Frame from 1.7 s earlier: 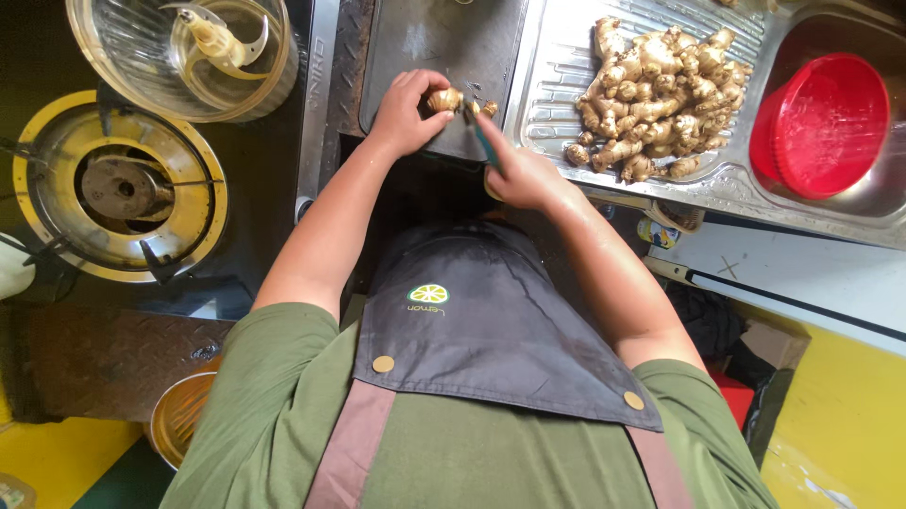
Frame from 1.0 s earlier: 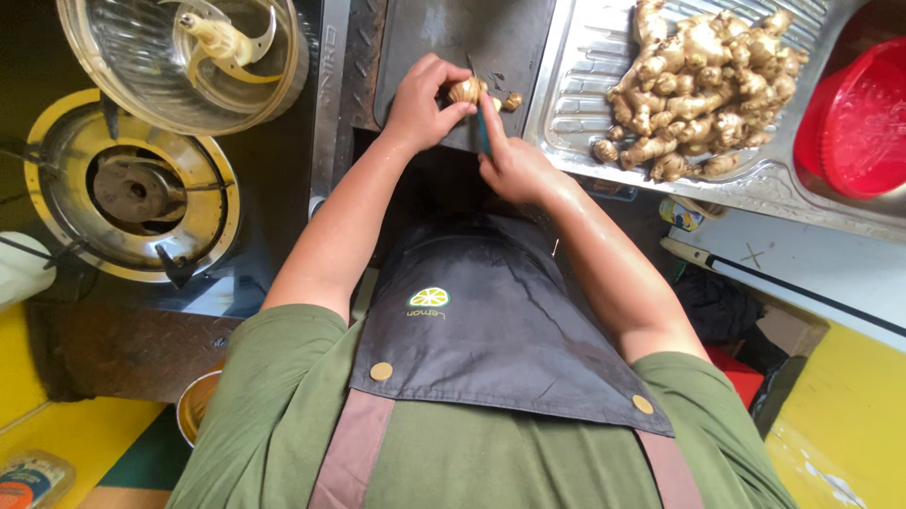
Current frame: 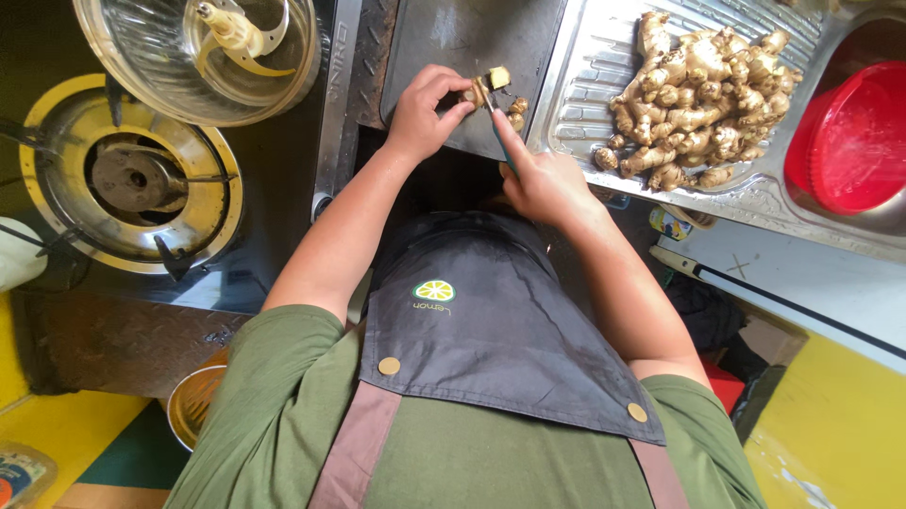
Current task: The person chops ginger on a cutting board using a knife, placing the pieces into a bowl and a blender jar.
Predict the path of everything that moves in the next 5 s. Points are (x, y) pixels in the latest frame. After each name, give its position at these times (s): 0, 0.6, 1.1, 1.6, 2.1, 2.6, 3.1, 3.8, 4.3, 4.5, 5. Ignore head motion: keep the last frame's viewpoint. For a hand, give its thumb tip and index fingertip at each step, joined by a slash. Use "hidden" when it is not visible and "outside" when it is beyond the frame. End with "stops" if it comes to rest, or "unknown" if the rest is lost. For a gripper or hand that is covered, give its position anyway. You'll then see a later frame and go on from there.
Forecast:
teal-handled knife: (494, 117) (489, 113) (492, 116) (497, 117) (491, 121) (477, 111) (476, 122) (467, 107) (517, 147) (540, 155) (455, 142)
small ginger knob: (473, 93) (475, 92) (480, 93) (463, 87) (448, 82) (459, 91) (458, 91) (458, 91) (462, 93) (448, 105) (413, 136)
handful of thick ginger slices: hidden hidden hidden (497, 80) (497, 80) (497, 80) (497, 80) (497, 80) (497, 80) (510, 88) (469, 75)
left hand: (469, 106)/(466, 85) (472, 105)/(469, 86) (471, 106)/(475, 85) (464, 98)/(447, 92) (454, 92)/(449, 69) (465, 102)/(460, 84) (462, 101)/(457, 87) (457, 101)/(453, 95) (471, 106)/(467, 75) (505, 102)/(517, 68) (422, 145)/(402, 139)
right hand: (507, 175)/(503, 108) (497, 169)/(496, 102) (495, 174)/(499, 110) (503, 156)/(510, 101) (499, 164)/(501, 104) (487, 171)/(490, 110) (487, 171)/(492, 111) (484, 170)/(481, 106) (527, 191)/(523, 134) (546, 203)/(549, 148) (497, 179)/(466, 134)

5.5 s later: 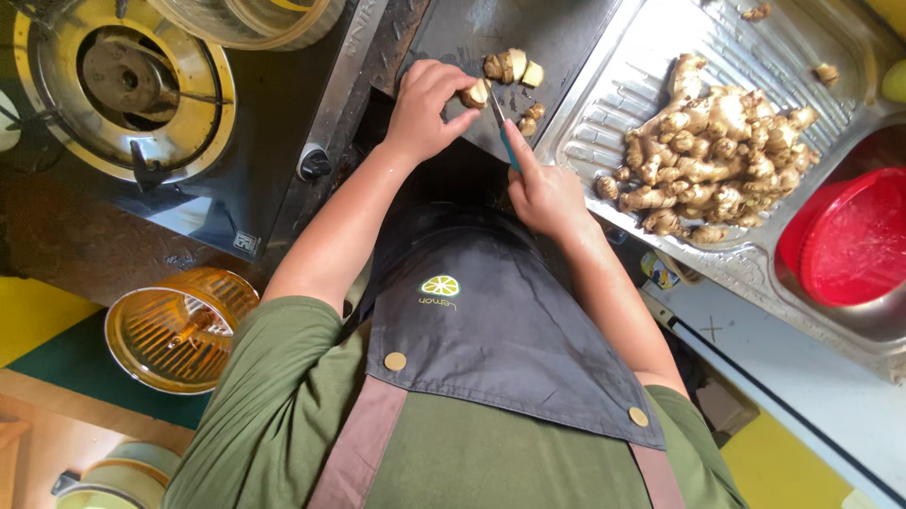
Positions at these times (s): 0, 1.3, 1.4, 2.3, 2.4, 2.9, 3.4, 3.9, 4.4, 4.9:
teal-handled knife: (503, 124) (481, 120) (479, 114) (507, 141) (522, 153) (647, 233) (771, 380) (727, 217) (517, 199) (555, 230)
handful of thick ginger slices: (510, 66) (510, 66) (510, 66) (510, 66) (510, 66) (527, 108) (517, 69) (412, 111) (244, 45) outside
left hand: (475, 115)/(470, 84) (463, 105)/(463, 93) (462, 105)/(462, 93) (473, 114)/(476, 72) (488, 128)/(493, 50) (516, 132)/(532, 109) (510, 86)/(523, 64) (432, 93)/(420, 76) unknown
right hand: (516, 177)/(512, 118) (495, 182)/(493, 117) (496, 180)/(489, 118) (518, 183)/(514, 124) (533, 192)/(531, 138) (622, 282)/(630, 225) (750, 397)/(731, 382) (698, 254)/(683, 242) (503, 243)/(493, 229) (525, 304)/(542, 254)

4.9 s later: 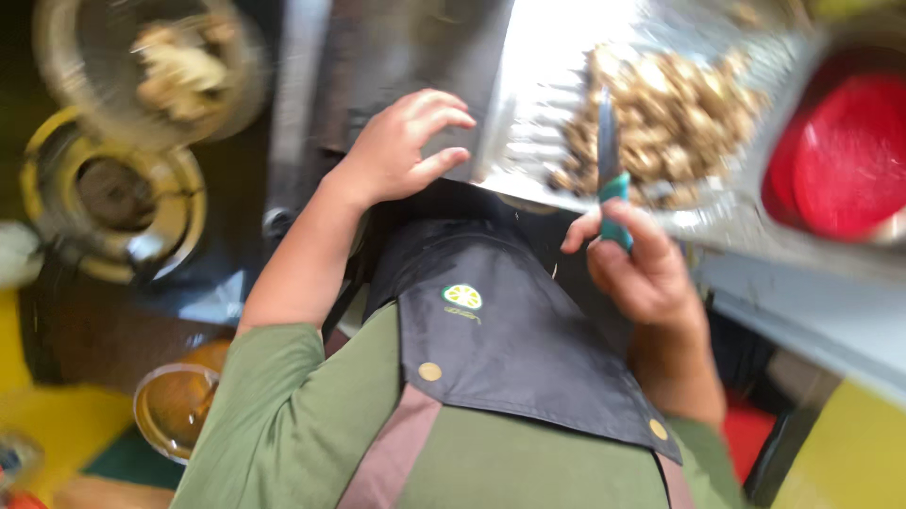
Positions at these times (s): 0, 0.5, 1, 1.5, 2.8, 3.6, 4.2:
teal-handled knife: (612, 177) (588, 234) (547, 335) (588, 201) (589, 178) (449, 159) (424, 148)
long ginger root: (603, 71) (603, 71) (603, 71) (603, 71) (499, 59) (380, 127) (362, 127)
knobby ginger chunk: hidden hidden hidden (582, 89) (539, 75) (511, 94) (511, 94)
left hand: (464, 154)/(465, 122) (551, 162)/(557, 134) (539, 158)/(539, 134) (558, 123)/(555, 52) (481, 75)/(468, 23) (400, 164)/(404, 118) (399, 164)/(413, 132)
right hand: (602, 252)/(606, 200) (743, 487)/(665, 438) (658, 393)/(605, 352) (578, 257)/(559, 240) (579, 230)/(563, 213) (458, 197)/(451, 138) (435, 206)/(434, 147)

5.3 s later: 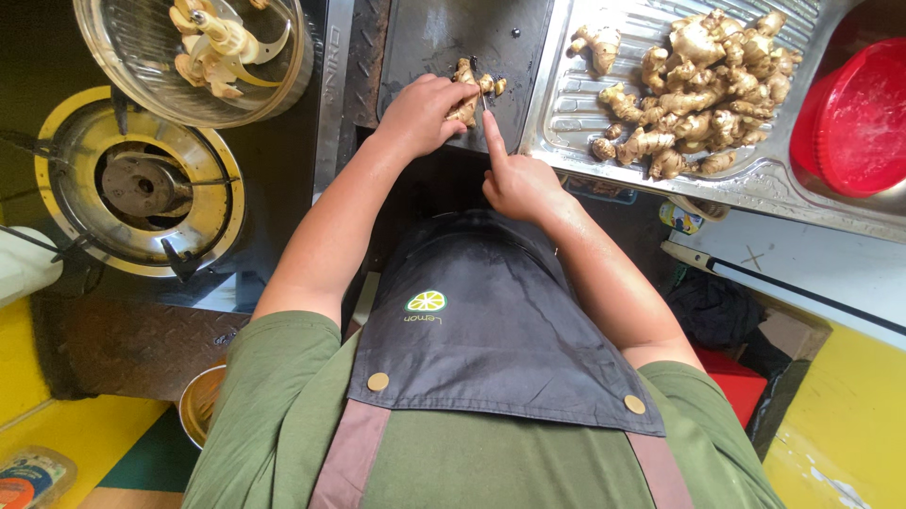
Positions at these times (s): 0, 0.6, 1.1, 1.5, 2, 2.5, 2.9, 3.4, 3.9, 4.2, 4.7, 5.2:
teal-handled knife: (486, 110) (477, 94) (497, 126) (489, 114) (495, 117) (484, 113) (493, 136) (485, 113) (484, 120) (484, 115) (480, 115) (492, 138)
long ginger root: (459, 96) (457, 105) (427, 92) (427, 84) (429, 84) (429, 84) (435, 86) (433, 88) (438, 91) (443, 103) (447, 110) (450, 110)
left hand: (462, 131)/(474, 87) (463, 131)/(474, 94) (459, 113)/(466, 93) (460, 115)/(473, 94) (463, 122)/(471, 102) (465, 119)/(471, 107) (449, 120)/(468, 105) stops
right hand: (489, 180)/(496, 111) (484, 168)/(493, 98) (507, 168)/(501, 105) (505, 175)/(498, 112) (505, 165)/(497, 98) (505, 177)/(497, 111) stops

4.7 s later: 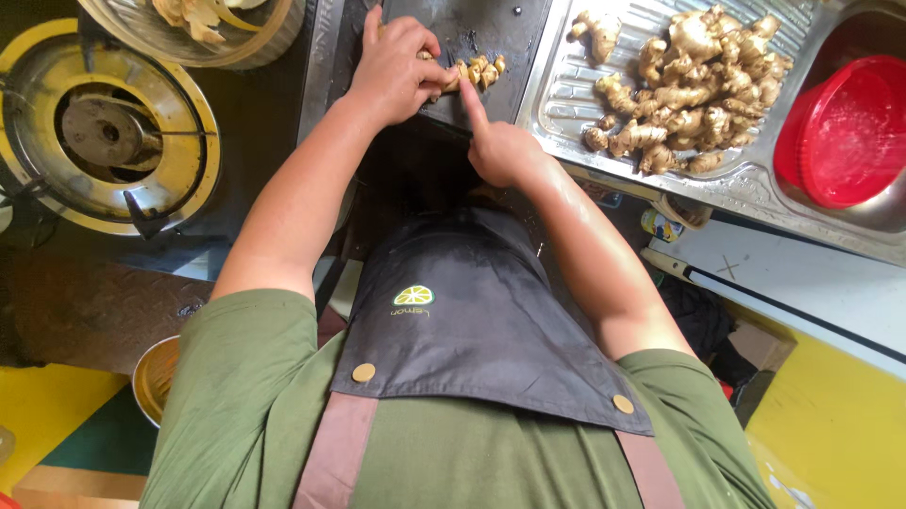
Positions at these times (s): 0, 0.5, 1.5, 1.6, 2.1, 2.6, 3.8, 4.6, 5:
teal-handled knife: (463, 85) (474, 110) (470, 90) (466, 92) (472, 99) (526, 112) (541, 114) (459, 94) (420, 84)
long ginger root: (428, 69) (430, 69) (421, 59) (424, 60) (429, 62) (389, 50) (389, 50) (381, 47) (379, 57)
handful of small ginger slices: (484, 71) (484, 71) (484, 71) (484, 71) (484, 71) (500, 62) hidden outside outside
left hand: (437, 92)/(449, 78) (433, 85)/(452, 75) (436, 82)/(450, 77) (437, 80)/(450, 76) (436, 77)/(450, 69) (486, 93)/(513, 31) unknown
right hand: (479, 149)/(477, 79) (484, 152)/(484, 86) (484, 146)/(483, 83) (479, 141)/(479, 76) (484, 145)/(487, 80) (528, 161)/(536, 104) (548, 164)/(543, 123) (592, 190)/(585, 197) (452, 136)/(430, 74)

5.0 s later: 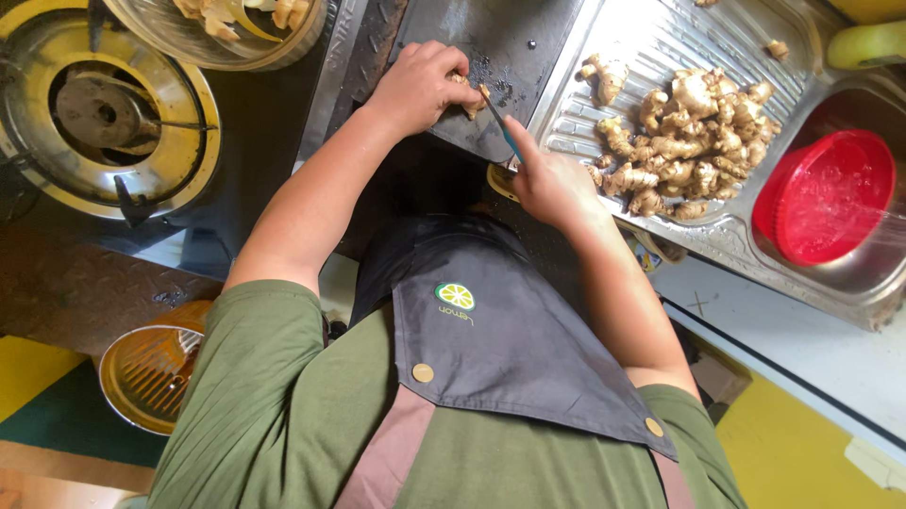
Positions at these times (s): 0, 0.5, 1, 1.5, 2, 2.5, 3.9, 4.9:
teal-handled knife: (501, 122) (483, 100) (485, 122) (497, 119) (479, 122) (475, 117) (526, 130) (475, 89)
long ginger root: (463, 92) (462, 98) (464, 100) (459, 93) (459, 93) (462, 97) (439, 105) (458, 80)
left hand: (461, 100)/(475, 101) (457, 101)/(471, 105) (459, 99)/(467, 101) (443, 105)/(467, 94) (449, 103)/(468, 98) (449, 107)/(467, 98) (433, 102)/(446, 87) (450, 92)/(466, 94)
right hand: (524, 172)/(513, 114) (491, 169)/(501, 102) (493, 177)/(497, 111) (503, 159)/(508, 100) (476, 180)/(493, 115) (463, 182)/(485, 119) (521, 173)/(535, 114) (471, 165)/(488, 99)

